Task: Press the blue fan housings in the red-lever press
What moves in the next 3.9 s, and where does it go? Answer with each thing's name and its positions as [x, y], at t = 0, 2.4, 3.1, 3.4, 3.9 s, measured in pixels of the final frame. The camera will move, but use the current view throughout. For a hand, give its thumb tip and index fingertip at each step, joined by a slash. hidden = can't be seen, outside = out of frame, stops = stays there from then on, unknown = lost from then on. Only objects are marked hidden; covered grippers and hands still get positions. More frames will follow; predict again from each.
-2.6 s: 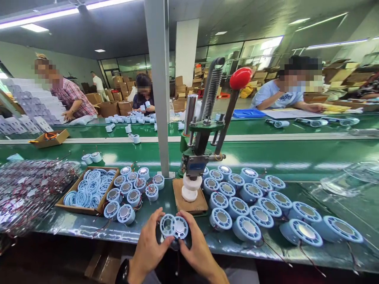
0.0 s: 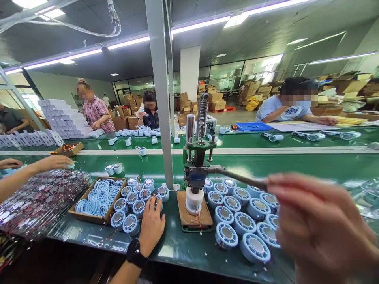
red-knobbed press lever: [252, 182] [224, 129] stops
blue fan housing: [155, 204] [163, 209] [181, 240] stops
blue slotted ring cover: hidden hidden [164, 235] [165, 233] [181, 237]
left hand: [159, 214]/[162, 201] [98, 188]/[100, 187] [160, 228]/[167, 222] [162, 244]/[167, 220] [179, 250]/[181, 221]

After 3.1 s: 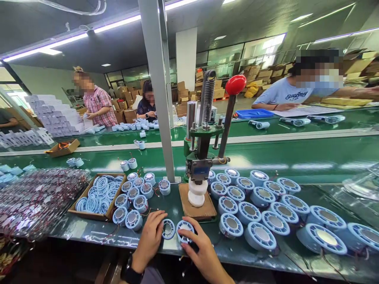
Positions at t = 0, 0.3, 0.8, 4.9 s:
blue fan housing: [185, 232] [185, 232] [185, 233] outside
blue slotted ring cover: [168, 229] [168, 226] [185, 229] outside
left hand: [163, 222]/[170, 215] [166, 237]/[170, 214] [183, 243]/[184, 214] [163, 200]/[166, 188]
right hand: [184, 241]/[177, 233] [185, 241]/[177, 232] [190, 242]/[185, 217] [312, 274]/[351, 276]

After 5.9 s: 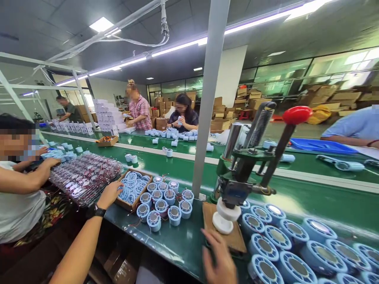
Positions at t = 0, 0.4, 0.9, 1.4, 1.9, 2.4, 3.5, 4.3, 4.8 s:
blue fan housing: [174, 215] [184, 228] [215, 261] [215, 259] [215, 258] [215, 261] [212, 259] [225, 218] [223, 219]
blue slotted ring cover: hidden [115, 186] [191, 248] [190, 242] [195, 239] [194, 233] [212, 256] hidden hidden
left hand: [122, 187]/[124, 187] [120, 183]/[120, 182] [179, 256]/[191, 245] [186, 249]/[193, 228] [195, 246]/[198, 228] [192, 242]/[195, 222] [209, 271]/[214, 243] [221, 222]/[223, 205] [189, 220]/[191, 215]
right hand: [200, 241]/[201, 228] [186, 238]/[182, 225] [212, 270]/[211, 258] [211, 265]/[212, 256] [214, 270]/[210, 256] [216, 274]/[211, 256] [225, 280]/[214, 240] [340, 101]/[289, 109] unknown

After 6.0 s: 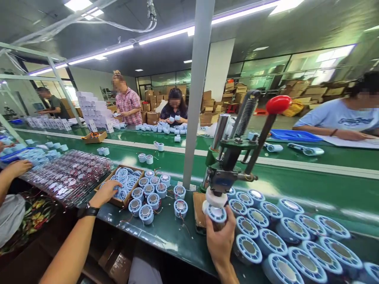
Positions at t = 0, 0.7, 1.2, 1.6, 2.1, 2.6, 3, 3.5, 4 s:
red-knobbed press lever: [264, 134] [264, 134] [264, 134] [264, 134] [264, 134] [264, 134] [264, 134] [266, 136] [295, 219]
blue fan housing: [216, 215] outside hidden hidden hidden hidden hidden hidden hidden
blue slotted ring cover: [217, 212] outside hidden hidden hidden hidden hidden hidden hidden
blue fan housing: [181, 208] [181, 208] [181, 208] [182, 207] [192, 241] [192, 239] [199, 209] [216, 205] [216, 206]
blue slotted ring cover: hidden [175, 230] [171, 229] [171, 228] [192, 240] [190, 241] [197, 209] hidden hidden
left hand: [116, 187]/[120, 186] [166, 228]/[176, 229] [171, 232]/[171, 216] [170, 233]/[170, 217] [185, 250]/[198, 222] [186, 254]/[193, 224] [199, 222]/[201, 204] [218, 217]/[220, 197] [181, 196]/[188, 188]
right hand: [208, 216]/[226, 207] outside [265, 252]/[267, 236] [179, 212]/[186, 195] [193, 255]/[199, 227] [192, 254]/[197, 226] [270, 142]/[275, 119] [281, 96]/[265, 96] [314, 236]/[314, 234]

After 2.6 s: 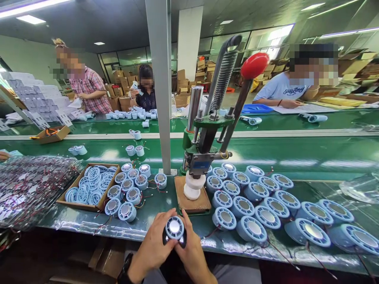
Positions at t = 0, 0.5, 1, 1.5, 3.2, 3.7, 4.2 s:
red-knobbed press lever: [240, 103] [240, 103] [236, 109] [267, 193] [236, 108] stops
blue fan housing: [174, 229] [177, 201] [194, 194] [192, 201] outside hidden hidden
blue slotted ring cover: [174, 227] [178, 196] hidden hidden outside hidden hidden
blue fan housing: [160, 181] [160, 181] [160, 181] [161, 179] [169, 207] [169, 207] [170, 218]
blue slotted ring cover: hidden hidden hidden hidden [114, 199] [156, 222] [156, 225]
left hand: [171, 242]/[175, 211] [180, 208]/[181, 190] [198, 199]/[197, 178] [161, 185]/[168, 175] [114, 204]/[113, 193] [156, 233]/[157, 206] [158, 233]/[150, 208]
right hand: [177, 238]/[179, 212] [244, 114]/[251, 82] [254, 54]/[237, 54] [292, 216]/[295, 218] [371, 245]/outside [233, 216]/[234, 202] [172, 228]/[170, 208]

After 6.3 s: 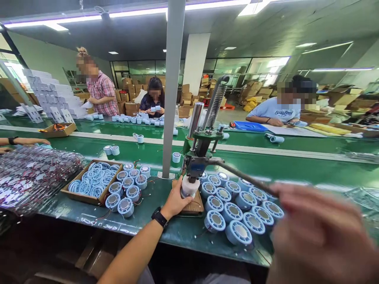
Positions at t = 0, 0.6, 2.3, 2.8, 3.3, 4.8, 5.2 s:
blue fan housing: [176, 157] [176, 157] hidden hidden [240, 170] [183, 222] [176, 218]
blue fan housing: [154, 152] [154, 152] [154, 152] [154, 152] [245, 184] [156, 184] [156, 184]
left hand: [192, 199]/[185, 175] [100, 182]/[106, 177] [155, 215]/[160, 210] unknown

